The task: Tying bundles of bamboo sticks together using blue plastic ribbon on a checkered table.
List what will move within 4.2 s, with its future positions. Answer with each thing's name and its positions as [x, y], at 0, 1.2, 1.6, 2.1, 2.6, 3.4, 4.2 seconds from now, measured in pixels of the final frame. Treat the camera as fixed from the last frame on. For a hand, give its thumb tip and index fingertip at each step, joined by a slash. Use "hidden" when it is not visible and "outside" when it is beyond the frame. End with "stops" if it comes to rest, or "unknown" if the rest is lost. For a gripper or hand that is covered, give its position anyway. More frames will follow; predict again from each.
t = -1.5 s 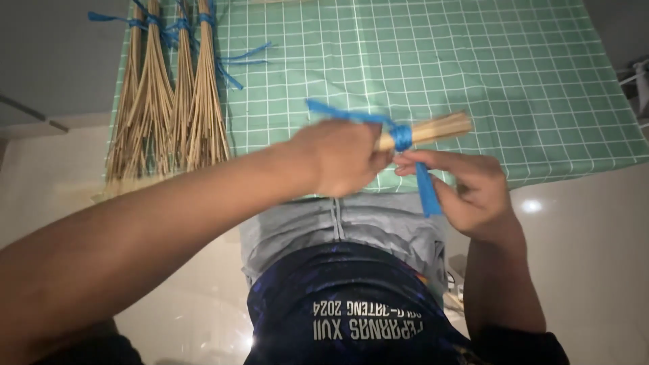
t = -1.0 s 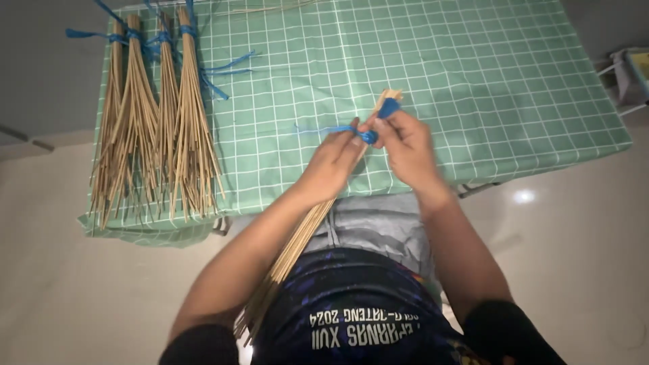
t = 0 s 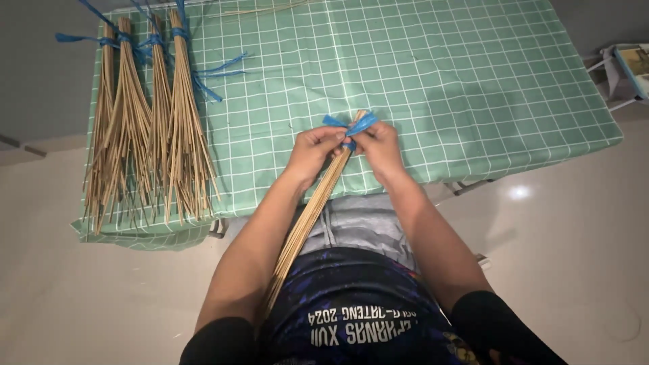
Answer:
bamboo stick bundle with blue ribbon: [314, 208] [319, 199] [322, 207] [317, 200] [318, 191] [323, 193] [236, 151]
left hand: [343, 136]/[346, 131] [349, 134]/[348, 128] [347, 148]/[356, 140] [339, 131]/[343, 144] [340, 127]/[344, 134] [338, 135]/[339, 120] [231, 163]/[210, 126]
right hand: [351, 128]/[349, 127] [352, 126]/[353, 126] [354, 126]/[353, 129] [352, 150]/[353, 127] [344, 138]/[349, 129] [384, 122]/[381, 128] [346, 165]/[358, 133]

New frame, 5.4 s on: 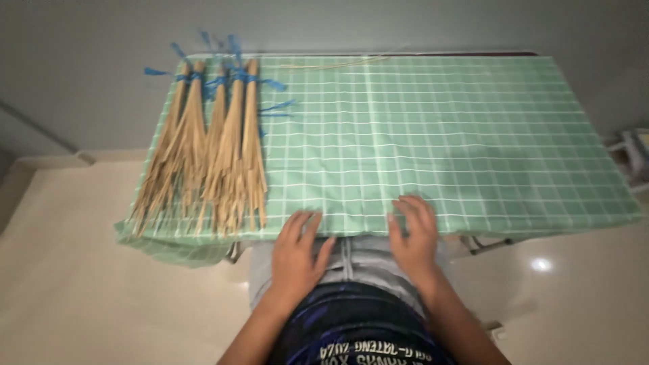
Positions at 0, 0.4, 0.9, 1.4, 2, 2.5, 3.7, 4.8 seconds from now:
left hand: [325, 246]/[313, 219] [318, 237]/[308, 216] [324, 246]/[317, 225] [322, 171]/[313, 154] [328, 159]/[311, 138] [332, 175]/[316, 154] [330, 174]/[315, 152] [212, 115]/[212, 116]
right hand: [384, 222]/[390, 203] [380, 218]/[393, 193] [387, 215]/[397, 198] [400, 164]/[417, 138] [379, 158]/[391, 128] [380, 167]/[389, 141] stops

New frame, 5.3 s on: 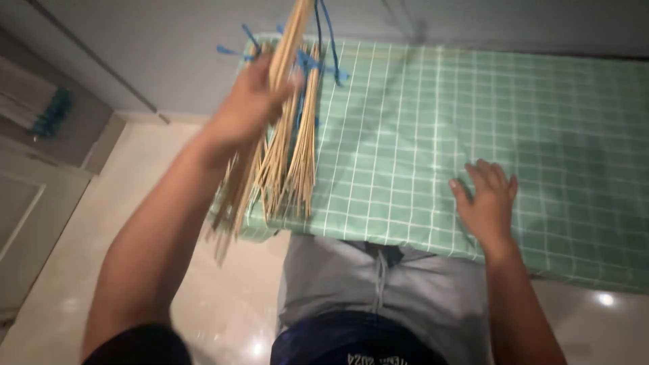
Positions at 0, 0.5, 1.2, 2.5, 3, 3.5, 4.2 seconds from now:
bamboo stick bundle with blue ribbon: [262, 117] [399, 240] [445, 251] [423, 253] [315, 187] [318, 202] [309, 198]
left hand: [301, 97]/[299, 84] [392, 262]/[395, 232] [444, 195]/[454, 166] [463, 213]/[482, 173] [412, 161]/[431, 123] [427, 184]/[409, 176] [383, 184]/[412, 171]
right hand: [450, 189]/[465, 171] [435, 208]/[481, 172] [464, 198]/[468, 193] [495, 217]/[517, 210] [523, 216]/[523, 219] outside [454, 200]/[436, 179]

